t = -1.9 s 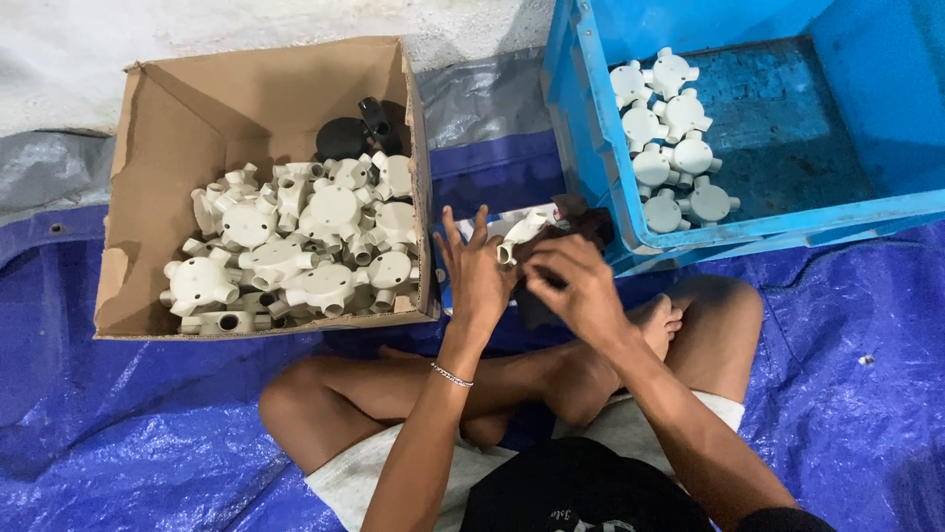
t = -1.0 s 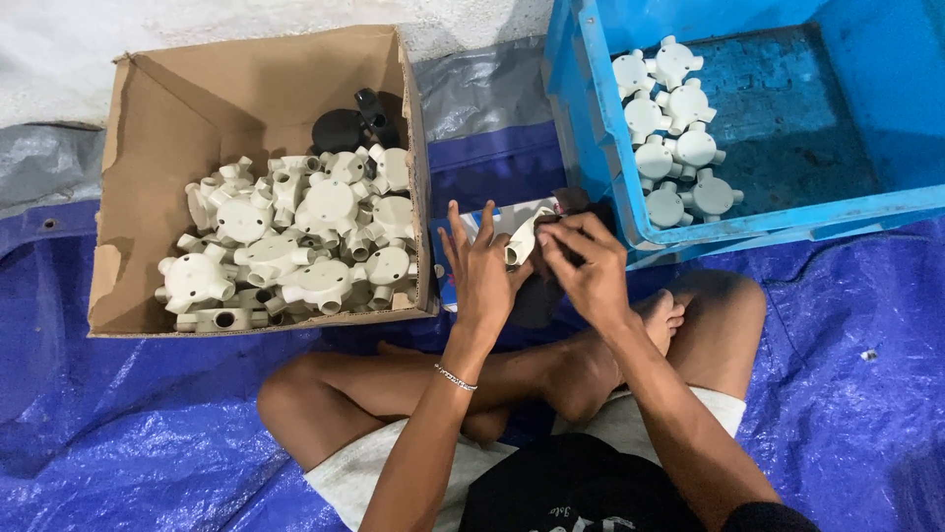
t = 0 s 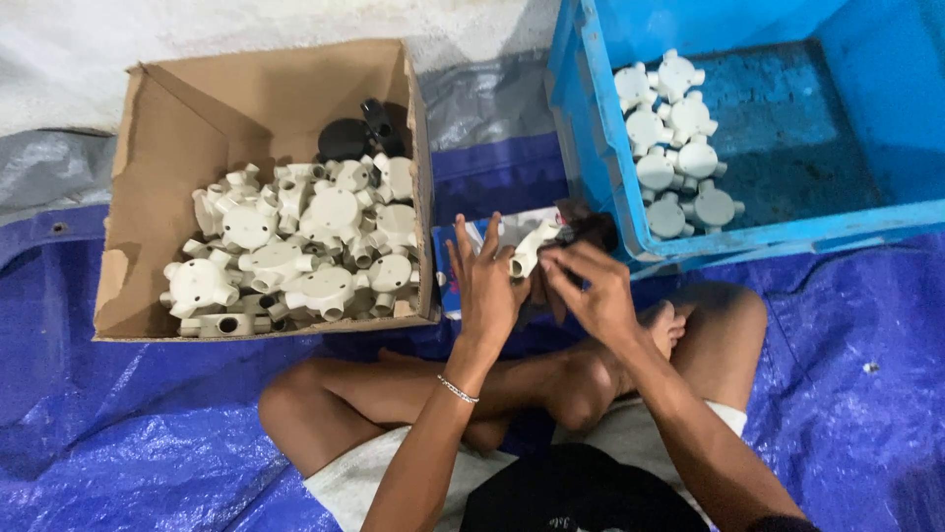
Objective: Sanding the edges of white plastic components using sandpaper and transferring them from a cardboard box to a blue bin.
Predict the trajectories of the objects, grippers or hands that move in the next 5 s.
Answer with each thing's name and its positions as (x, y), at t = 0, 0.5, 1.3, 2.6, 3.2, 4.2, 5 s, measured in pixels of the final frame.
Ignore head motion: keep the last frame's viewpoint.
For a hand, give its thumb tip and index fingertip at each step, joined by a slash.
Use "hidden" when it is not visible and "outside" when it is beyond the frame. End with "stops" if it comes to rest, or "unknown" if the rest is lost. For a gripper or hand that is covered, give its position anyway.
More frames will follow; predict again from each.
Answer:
white plastic junction box: (530, 248) (528, 251) (521, 256) (521, 247) (510, 254) (505, 256) (515, 243)
right hand: (542, 262)/(539, 251) (539, 261)/(536, 253) (552, 249)/(548, 243) (565, 233)/(555, 229) (520, 265)/(513, 256) (537, 250)/(534, 245) (542, 244)/(538, 238)

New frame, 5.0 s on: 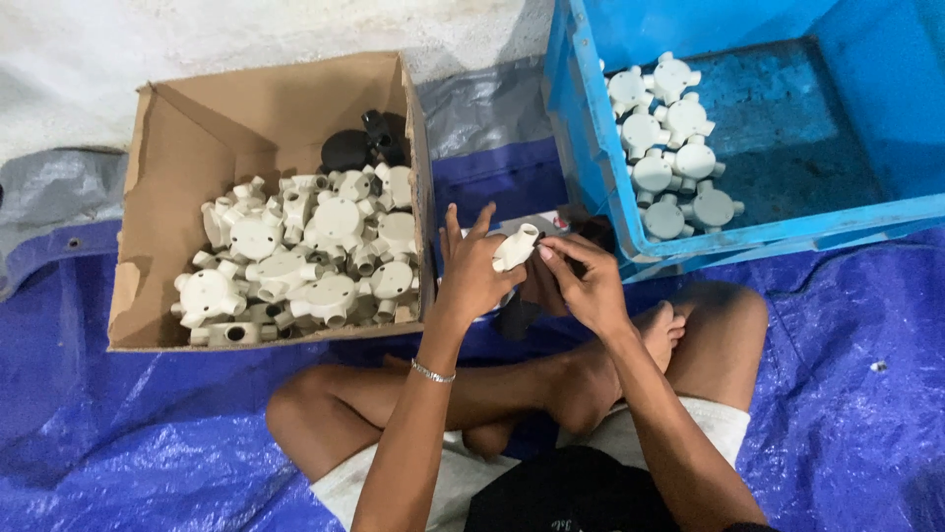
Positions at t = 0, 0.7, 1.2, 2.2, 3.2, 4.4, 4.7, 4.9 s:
white plastic junction box: (515, 248) (517, 255) (516, 258) (497, 258) (526, 225) (635, 88) (611, 114) (598, 120)
dark brown and black sanding cloth: (552, 270) (557, 272) (557, 275) (541, 226) stops
left hand: (522, 273)/(510, 250) (528, 256)/(511, 243) (526, 260)/(509, 251) (494, 283)/(505, 252) (553, 217)/(533, 231) (630, 126)/(625, 85) (642, 160)/(628, 157) (632, 167)/(618, 162)
right hand: (540, 248)/(536, 242) (549, 250)/(541, 243) (535, 257)/(527, 251) (556, 192)/(553, 175) (532, 260)/(541, 197) (637, 117)/(624, 75) (619, 142)/(619, 100) (609, 134)/(613, 97)

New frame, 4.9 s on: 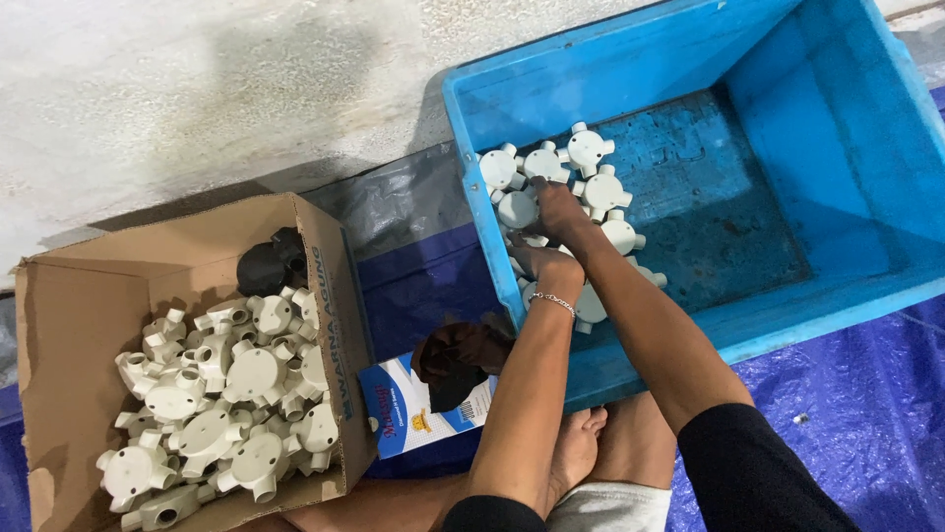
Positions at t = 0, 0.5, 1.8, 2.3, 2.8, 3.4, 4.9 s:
white plastic junction box: (254, 372) (254, 372) (254, 372) (259, 372) (265, 372) (266, 385) (427, 393)
dark brown and black sanding cloth: (458, 359) (458, 359) (458, 359) (458, 359) (458, 359) (458, 359) (437, 388)
left hand: (551, 277)/(539, 265) (553, 273)/(537, 262) (479, 301)/(489, 280) (303, 368)/(321, 358) (260, 393)/(259, 348) (268, 393)/(259, 347) (430, 413)/(403, 368)
right hand: (531, 223)/(530, 183) (527, 227)/(534, 178) (483, 316)/(483, 291) (314, 415)/(323, 383) (279, 418)/(266, 349) (275, 421)/(241, 367) (435, 368)/(433, 357)

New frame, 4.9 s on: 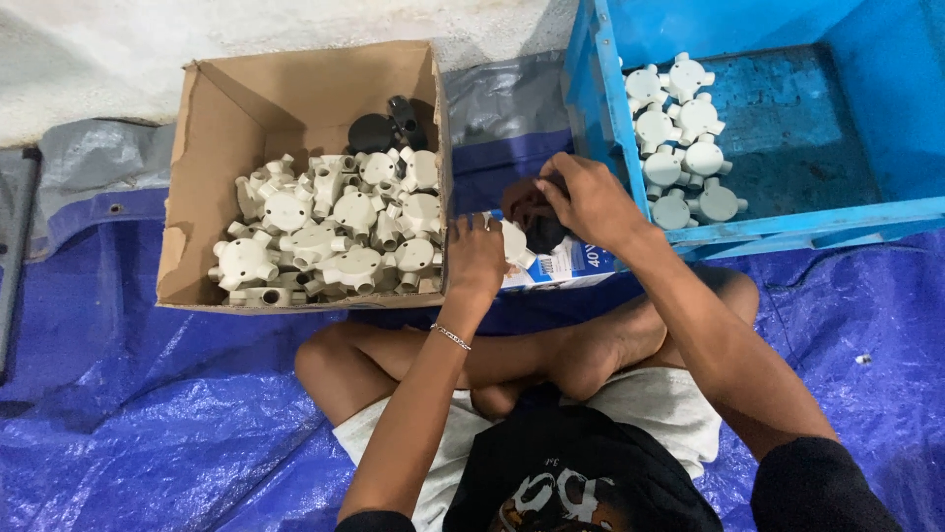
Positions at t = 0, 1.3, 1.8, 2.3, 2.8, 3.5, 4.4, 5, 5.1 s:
dark brown and black sanding cloth: (536, 213) (551, 242) (552, 250) (551, 247) (550, 248) (550, 248) (552, 242) (552, 237) (539, 232)
left hand: (506, 269)/(490, 222) (516, 272)/(500, 221) (516, 272)/(503, 220) (517, 272)/(505, 221) (518, 275)/(506, 223) (518, 272)/(506, 221) (536, 262)/(510, 215) (526, 269)/(513, 217) (521, 269)/(510, 217)
right hand: (542, 185)/(542, 177) (517, 252)/(508, 244) (524, 242)/(518, 234) (522, 242)/(515, 235) (520, 236)/(513, 225) (519, 232)/(513, 221) (533, 252)/(524, 243) (525, 225)/(523, 219) (515, 233)/(512, 228)

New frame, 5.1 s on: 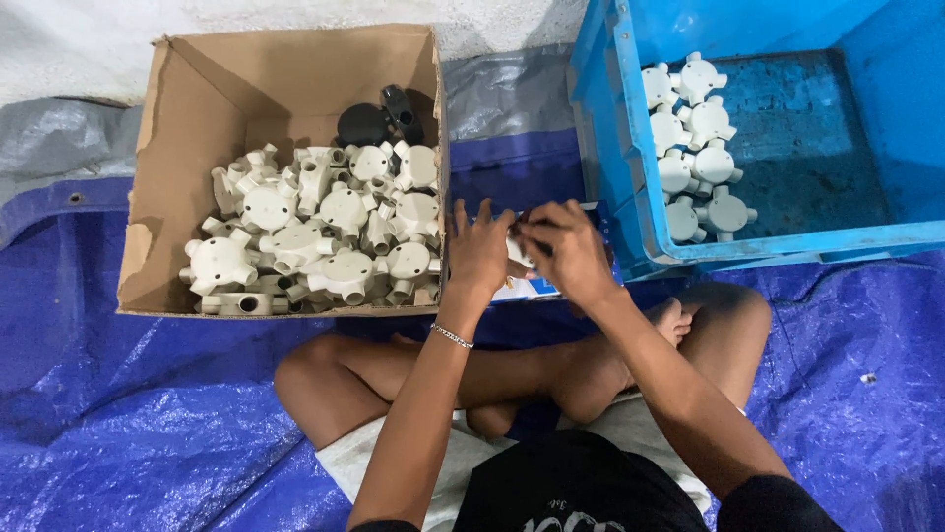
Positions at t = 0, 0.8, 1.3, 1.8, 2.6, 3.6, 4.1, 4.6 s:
left hand: (522, 276)/(512, 221) (508, 255)/(515, 217) (504, 258)/(516, 219) (529, 273)/(518, 216) (526, 274)/(518, 217) (518, 257)/(515, 224) (516, 274)/(512, 225) (528, 277)/(515, 225)
right hand: (519, 240)/(516, 234) (517, 247)/(516, 237) (525, 266)/(521, 264) (535, 239)/(525, 211) (541, 227)/(546, 192) (532, 270)/(531, 241) (528, 266)/(522, 246) (542, 253)/(546, 234)

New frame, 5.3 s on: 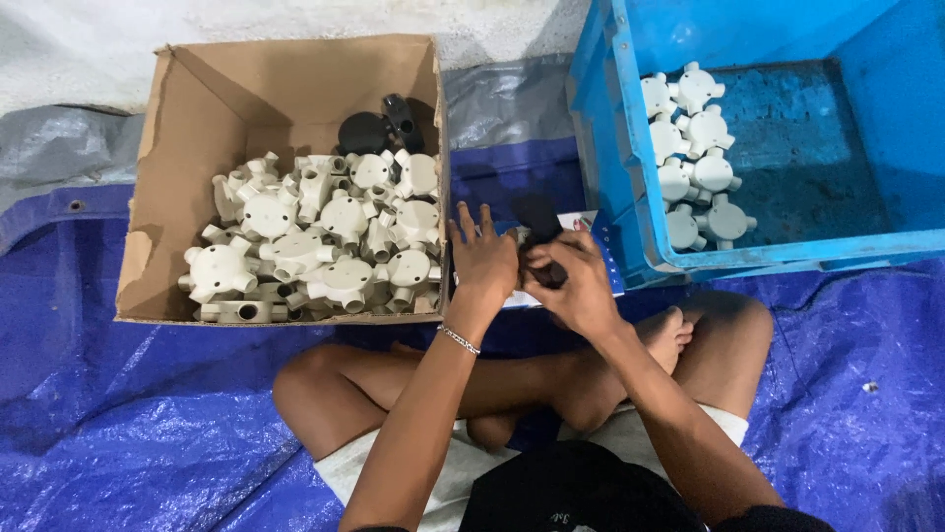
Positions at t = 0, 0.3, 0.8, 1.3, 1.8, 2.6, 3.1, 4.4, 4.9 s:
left hand: (518, 273)/(507, 240) (531, 283)/(512, 229) (532, 285)/(511, 233) (534, 287)/(513, 232) (522, 274)/(510, 240) (527, 276)/(519, 233) (529, 284)/(514, 232) stops
right hand: (528, 279)/(529, 254) (524, 257)/(527, 236) (533, 267)/(539, 253) (534, 238)/(537, 219) (524, 275)/(526, 257) (545, 258)/(548, 241) (539, 249)/(532, 245) (530, 278)/(532, 264) (540, 276)/(542, 264)

